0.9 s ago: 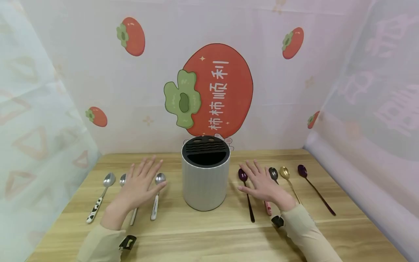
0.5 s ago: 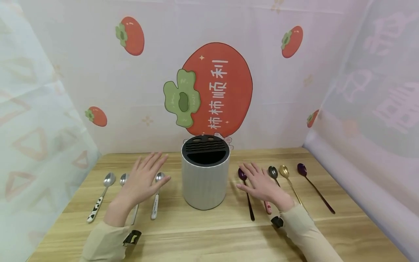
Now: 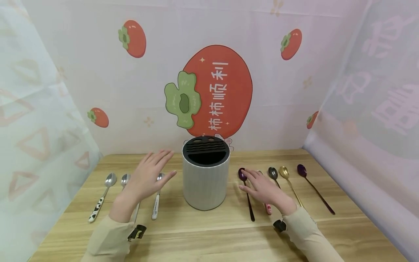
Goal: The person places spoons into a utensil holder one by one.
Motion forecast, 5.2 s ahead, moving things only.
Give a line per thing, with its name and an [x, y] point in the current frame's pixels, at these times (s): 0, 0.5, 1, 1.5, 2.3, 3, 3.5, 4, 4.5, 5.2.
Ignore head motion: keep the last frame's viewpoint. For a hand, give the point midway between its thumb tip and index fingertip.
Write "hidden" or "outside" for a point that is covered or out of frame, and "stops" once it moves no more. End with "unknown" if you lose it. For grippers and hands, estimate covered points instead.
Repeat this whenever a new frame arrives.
left hand: [174, 164] [178, 159] [183, 156] [188, 155] [191, 156] stops
right hand: [242, 179] [244, 181] [245, 182] [247, 184] [248, 187] stops

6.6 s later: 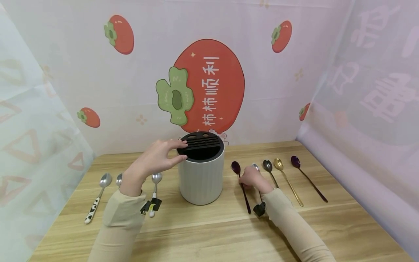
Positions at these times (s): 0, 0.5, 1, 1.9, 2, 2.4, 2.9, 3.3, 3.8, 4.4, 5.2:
long purple metal spoon: [243, 187] [243, 185] [244, 183] [245, 175] [245, 174] [244, 170] [244, 166] [243, 161] [241, 156] [238, 147] [234, 133]
right hand: [244, 184] [244, 182] [241, 178] [242, 169] [243, 168] [243, 164] [244, 160] [243, 155] [241, 151] [239, 144] [234, 129]

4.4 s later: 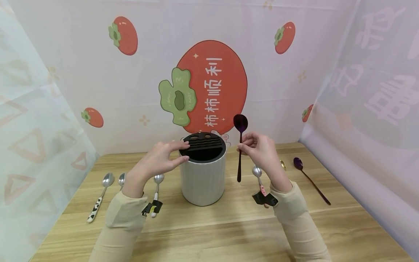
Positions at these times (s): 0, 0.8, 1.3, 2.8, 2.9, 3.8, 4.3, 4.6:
long purple metal spoon: [240, 148] [236, 134] [235, 125] [223, 122] [224, 124] [223, 134] [223, 138] [223, 140]
right hand: [241, 145] [237, 130] [236, 122] [224, 118] [224, 119] [224, 127] [224, 131] [224, 134]

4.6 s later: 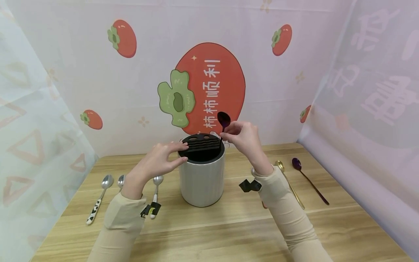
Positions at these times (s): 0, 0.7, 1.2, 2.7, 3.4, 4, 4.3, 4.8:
long purple metal spoon: [221, 141] [193, 160] stops
pink-handled spoon: [264, 205] [264, 205] [264, 205] [264, 205] [264, 205] [264, 205] [264, 205] [261, 189]
right hand: [222, 135] [228, 141] [238, 145] [255, 166] [259, 174] [259, 183] stops

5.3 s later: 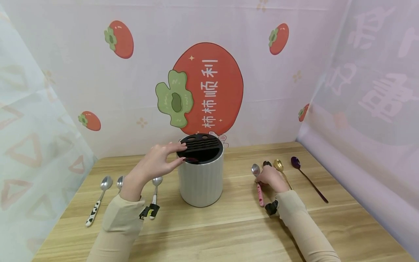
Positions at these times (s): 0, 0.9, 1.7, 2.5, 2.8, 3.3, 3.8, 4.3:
pink-handled spoon: [259, 186] [258, 181] [255, 175] [249, 165] [245, 163] [244, 160] [241, 156] [237, 154]
right hand: [260, 178] [258, 178] [254, 170] [248, 160] [245, 159] [244, 156] [241, 153] [237, 151]

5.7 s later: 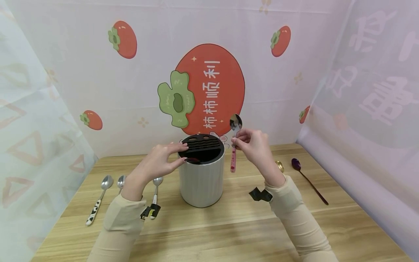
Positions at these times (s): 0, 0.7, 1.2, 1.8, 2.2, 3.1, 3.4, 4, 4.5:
pink-handled spoon: [234, 144] [232, 135] [230, 130] [227, 126] [222, 126] [221, 133] [221, 134] [220, 138] [220, 142]
right hand: [233, 140] [231, 132] [229, 126] [226, 122] [221, 122] [220, 128] [220, 129] [220, 134] [220, 138]

